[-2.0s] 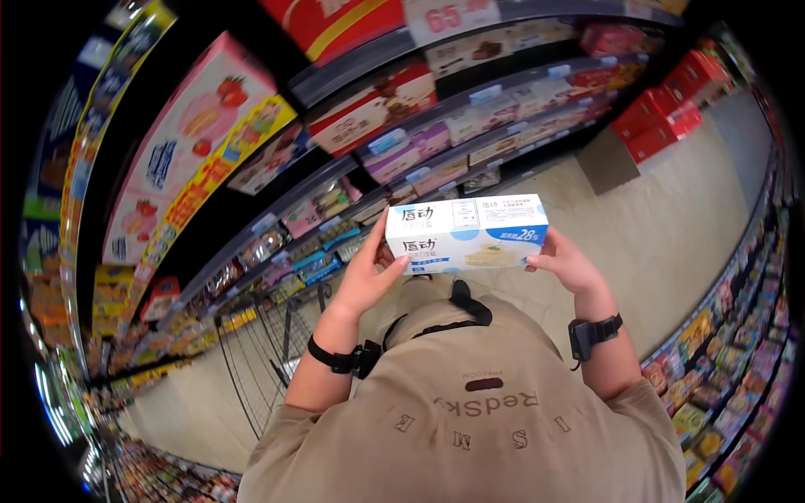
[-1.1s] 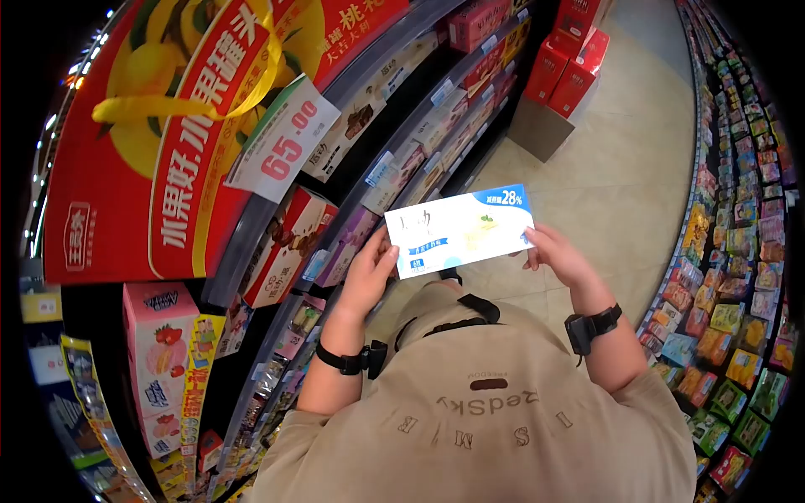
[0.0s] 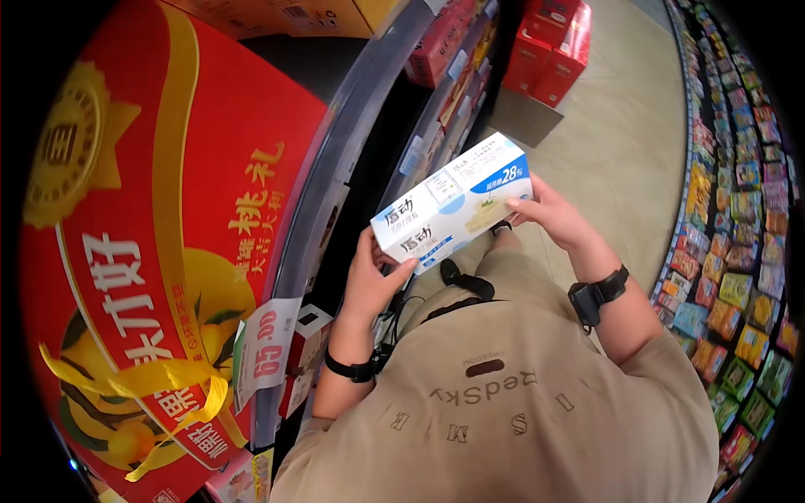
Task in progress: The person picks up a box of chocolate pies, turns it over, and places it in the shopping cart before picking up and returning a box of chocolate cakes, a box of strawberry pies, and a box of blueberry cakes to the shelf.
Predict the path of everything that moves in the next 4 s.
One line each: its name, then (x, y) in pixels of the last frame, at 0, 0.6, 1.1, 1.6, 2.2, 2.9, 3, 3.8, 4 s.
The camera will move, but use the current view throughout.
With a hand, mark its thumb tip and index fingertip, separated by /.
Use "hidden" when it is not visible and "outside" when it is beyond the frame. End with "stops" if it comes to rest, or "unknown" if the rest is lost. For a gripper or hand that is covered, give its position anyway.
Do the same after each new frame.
white and blue cake box: (453, 204) (382, 138) (388, 128) (397, 128) (388, 128) stops
left hand: (414, 257)/(388, 221) (369, 201)/(328, 194) (378, 186)/(347, 180) (379, 176)/(356, 170) (393, 201)/(357, 195) (418, 323)/(392, 317) (431, 361)/(407, 357) (547, 473)/(536, 476) (560, 471)/(550, 474)
right hand: (510, 193)/(502, 166) (452, 103)/(421, 77) (460, 90)/(423, 72) (502, 96)/(472, 94) (510, 89)/(487, 90) (508, 164)/(484, 168) (511, 200)/(489, 204) (518, 442)/(509, 440) (519, 448)/(512, 446)

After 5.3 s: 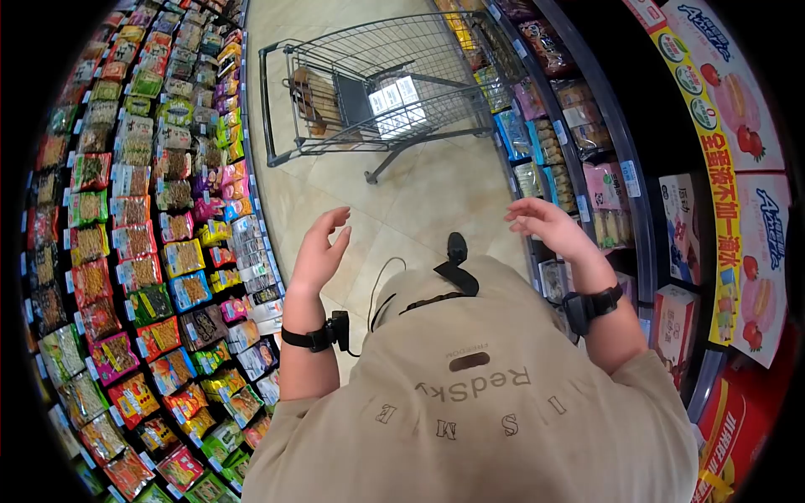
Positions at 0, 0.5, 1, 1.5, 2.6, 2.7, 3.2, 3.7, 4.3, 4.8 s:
left hand: (348, 227)/(348, 207) (360, 168)/(360, 151) (346, 87)/(351, 75) (308, 75)/(312, 67) (373, 81)/(376, 82) (382, 84)/(385, 86) (402, 101)/(400, 102) (410, 99)/(408, 101) (425, 98)/(405, 101) (425, 90)/(407, 94)
right hand: (520, 218)/(510, 207) (536, 179)/(527, 171) (501, 101)/(496, 100) (420, 48)/(420, 50) (425, 61)/(423, 68) (426, 63)/(424, 70) (418, 92)/(421, 99) (423, 103)/(423, 107) (420, 96)/(423, 100) (425, 83)/(429, 90)

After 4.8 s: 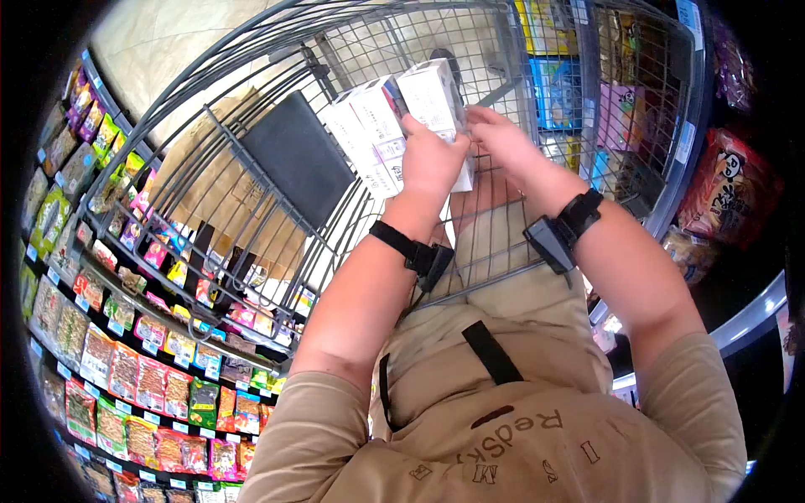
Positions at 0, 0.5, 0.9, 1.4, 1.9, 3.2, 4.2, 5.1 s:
white chocolate cake box: (438, 119) (417, 272) (434, 441) (538, 444) (585, 471) (521, 502) (477, 474) (479, 446)
left hand: (463, 132)/(415, 123) (407, 313)/(373, 237) (357, 470)/(308, 442) (440, 476)/(447, 445) outside outside (472, 491)/(496, 482) (487, 455)/(500, 448)
right hand: (466, 123)/(464, 108) (447, 173)/(408, 150) (569, 429)/(481, 377) (639, 431)/(628, 404) (603, 465)/(619, 429) (536, 495)/(553, 478) (481, 476)/(493, 459) (471, 447)/(477, 437)

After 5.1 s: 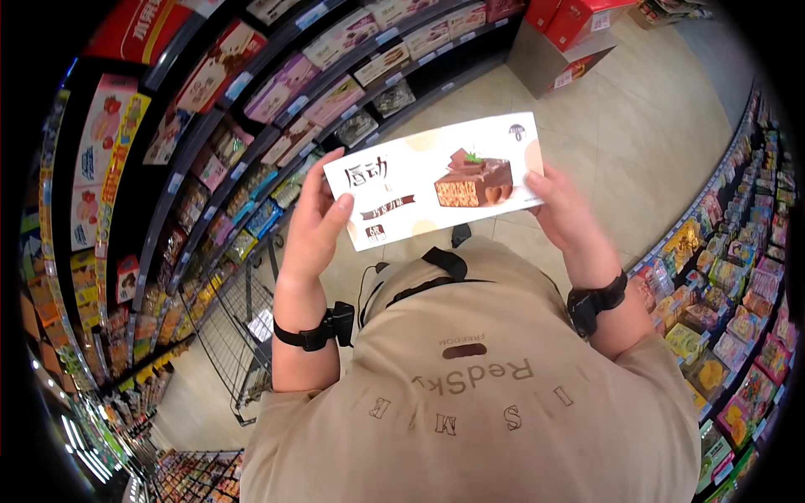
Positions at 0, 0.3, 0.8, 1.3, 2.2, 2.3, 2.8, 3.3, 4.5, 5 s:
white chocolate cake box: (438, 180) (457, 159) (417, 68) (341, 15) outside outside stops
left hand: (353, 191)/(341, 149) (383, 156)/(372, 119) (345, 73)/(343, 49) (287, 27)/(277, 8) (264, 26)/(244, 19) (264, 20)/(241, 16) (266, 14)/(238, 14) (270, 13)/(247, 15) (275, 14)/(247, 13) (276, 16)/(246, 13)
right hand: (528, 169)/(505, 154) (540, 152)/(518, 141) (489, 55)/(480, 52) (389, 2)/outside outside outside outside outside outside outside

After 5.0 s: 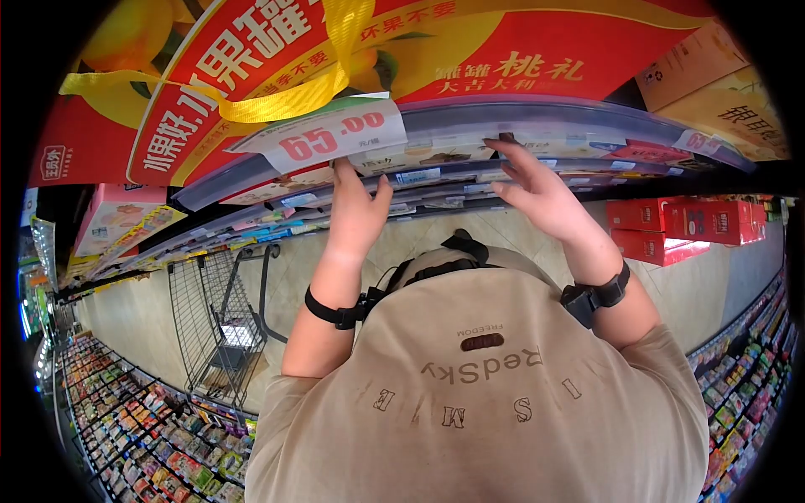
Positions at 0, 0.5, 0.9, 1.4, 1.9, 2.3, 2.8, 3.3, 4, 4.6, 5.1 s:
left hand: (380, 176)/(345, 139) (385, 180)/(347, 146) (384, 181)/(347, 143) (382, 186)/(339, 153) (374, 207)/(341, 174) (333, 265)/(324, 244) (274, 372)/(266, 362) (281, 434)/(274, 428) (267, 434)/(263, 431) (209, 404)/(205, 401) (201, 389)/(200, 386)
right hand: (501, 183)/(491, 141) (492, 190)/(484, 151) (500, 186)/(486, 151) (513, 185)/(495, 153) (515, 196)/(497, 184) (460, 226)/(445, 219) (330, 328)/(321, 326) (279, 395)/(274, 394) (244, 376)/(242, 377) (184, 331)/(183, 333) (183, 319)/(184, 321)

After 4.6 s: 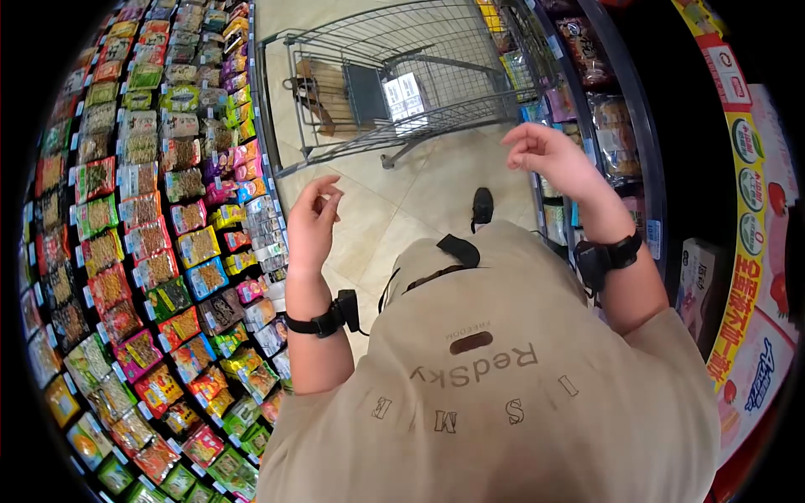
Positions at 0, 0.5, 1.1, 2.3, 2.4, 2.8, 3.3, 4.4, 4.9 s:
white blueberry cake box: (413, 102) (413, 102) (413, 102) (413, 102) (413, 102) (422, 97) (421, 93) (391, 62) (420, 71)
left hand: (340, 195)/(338, 177) (350, 140)/(353, 131) (331, 74)/(335, 70) (405, 106)/(405, 111) (408, 105)/(408, 110) (423, 101)/(425, 105) (433, 97)/(416, 102) (377, 56)/(390, 57) (360, 80)/(381, 70)
right hand: (516, 156)/(505, 142) (517, 123)/(506, 114) (435, 44)/(433, 46) (425, 102)/(424, 108) (425, 104)/(424, 110) (429, 99)/(427, 106) (427, 96)/(425, 103) (409, 32)/(410, 41) (460, 48)/(470, 54)

